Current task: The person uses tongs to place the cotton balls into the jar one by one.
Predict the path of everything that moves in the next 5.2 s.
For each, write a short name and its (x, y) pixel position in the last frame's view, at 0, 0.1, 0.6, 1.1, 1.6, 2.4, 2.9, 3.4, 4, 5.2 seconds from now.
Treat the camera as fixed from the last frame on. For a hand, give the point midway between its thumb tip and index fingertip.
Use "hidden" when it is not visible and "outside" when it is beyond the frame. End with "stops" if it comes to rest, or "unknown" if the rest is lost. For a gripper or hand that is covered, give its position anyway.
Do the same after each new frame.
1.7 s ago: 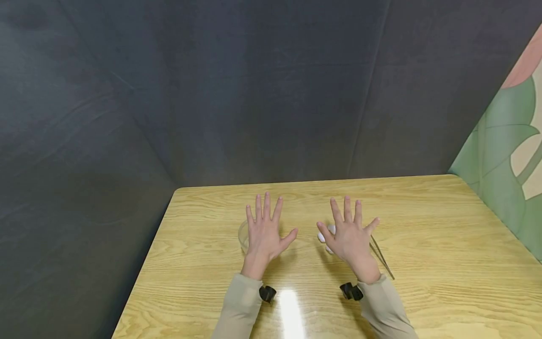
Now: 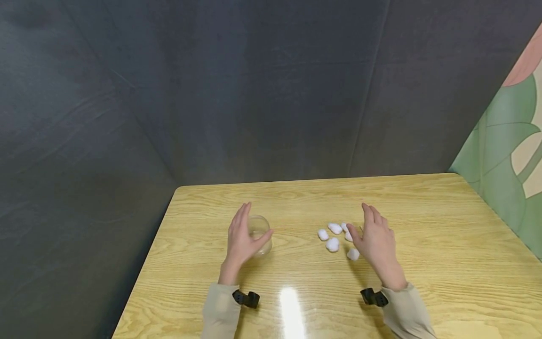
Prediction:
left hand: (267, 217) (266, 217) (259, 221) (253, 226) (256, 232) (259, 235) (259, 235) unknown
right hand: (362, 215) (364, 216) (372, 221) (383, 230) (388, 242) (389, 252) (391, 252) (392, 257) (387, 261) (379, 260)

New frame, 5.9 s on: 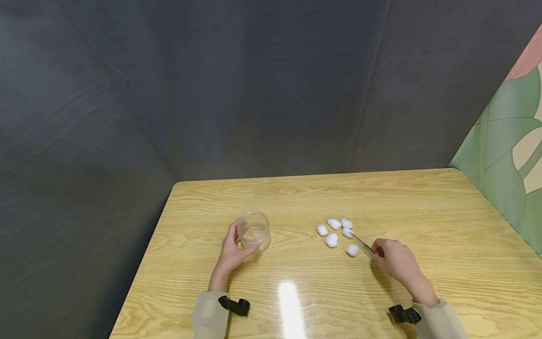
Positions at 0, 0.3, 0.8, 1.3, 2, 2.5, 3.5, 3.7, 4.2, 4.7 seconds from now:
metal tongs: (371, 250) (371, 250) (372, 248) (370, 245) (362, 238) (354, 233) (339, 228) (335, 228) (325, 227) (310, 228)
small white cotton ball: (347, 233) (347, 231) (348, 228) (346, 224) (338, 216) (329, 212) (315, 206) (309, 206) (299, 206) (283, 208)
right hand: (379, 256) (380, 255) (381, 254) (379, 249) (371, 242) (362, 237) (347, 231) (342, 231) (332, 231) (319, 230)

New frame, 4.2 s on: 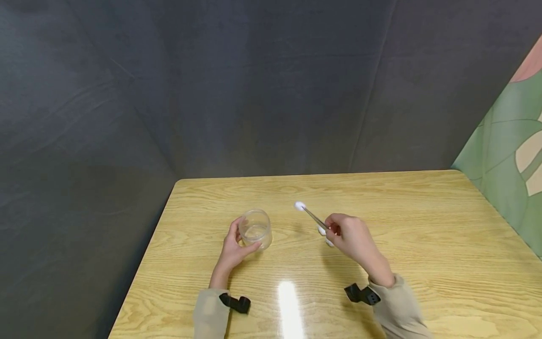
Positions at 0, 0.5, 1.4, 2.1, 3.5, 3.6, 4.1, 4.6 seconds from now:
metal tongs: (325, 227) (310, 227) (290, 231) (285, 237) (299, 233) (302, 234) (313, 236) (324, 237)
small white cotton ball: (300, 205) (284, 207) (264, 213) (264, 229) stops
right hand: (332, 231) (319, 230) (300, 234) (295, 240) (308, 237) (310, 237) (321, 239) (333, 241)

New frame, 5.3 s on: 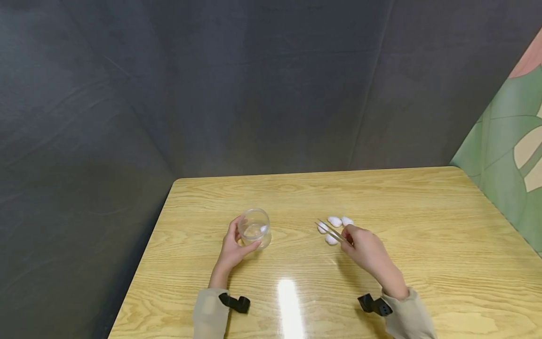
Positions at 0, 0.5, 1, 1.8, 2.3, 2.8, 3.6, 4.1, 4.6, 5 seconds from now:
metal tongs: (340, 238) (346, 242) (350, 248) (351, 251) (351, 253) (352, 252) (355, 248) (354, 242) (349, 235) (343, 231)
large white cotton ball: (331, 238) (331, 238) (331, 238) (331, 238) (331, 239) (332, 237) (333, 230) (332, 223) (327, 215) (320, 211)
right hand: (349, 242) (356, 246) (359, 252) (361, 256) (359, 257) (360, 256) (362, 251) (361, 245) (358, 238) (352, 233)

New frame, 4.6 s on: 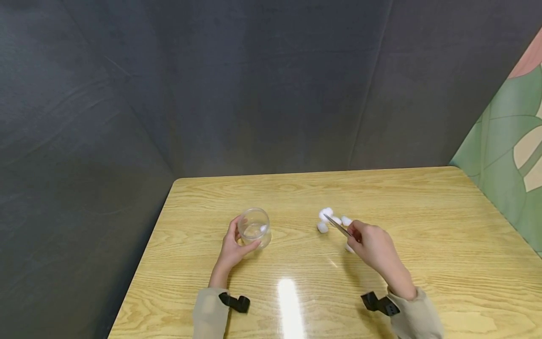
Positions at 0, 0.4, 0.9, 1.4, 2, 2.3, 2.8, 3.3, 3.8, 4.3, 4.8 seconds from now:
metal tongs: (348, 234) (342, 230) (336, 228) (323, 226) (306, 228) (300, 228) (289, 230) (283, 235) (282, 235) (286, 233) (295, 232)
large white cotton ball: (326, 215) (320, 211) (313, 208) (300, 209) (283, 209) (276, 210) (266, 215) (261, 219) (250, 236) stops
right hand: (357, 237) (351, 233) (343, 230) (331, 230) (315, 230) (308, 230) (298, 233) (292, 236) (290, 237) (295, 236) (303, 236)

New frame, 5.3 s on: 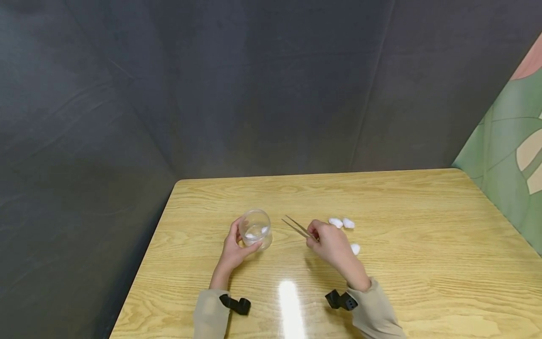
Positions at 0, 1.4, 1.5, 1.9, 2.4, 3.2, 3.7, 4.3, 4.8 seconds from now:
metal tongs: (307, 234) (330, 235) (331, 235) (336, 236) (340, 238) (342, 241) stops
right hand: (315, 238) (340, 239) (341, 240) (346, 240) (350, 243) (350, 245) stops

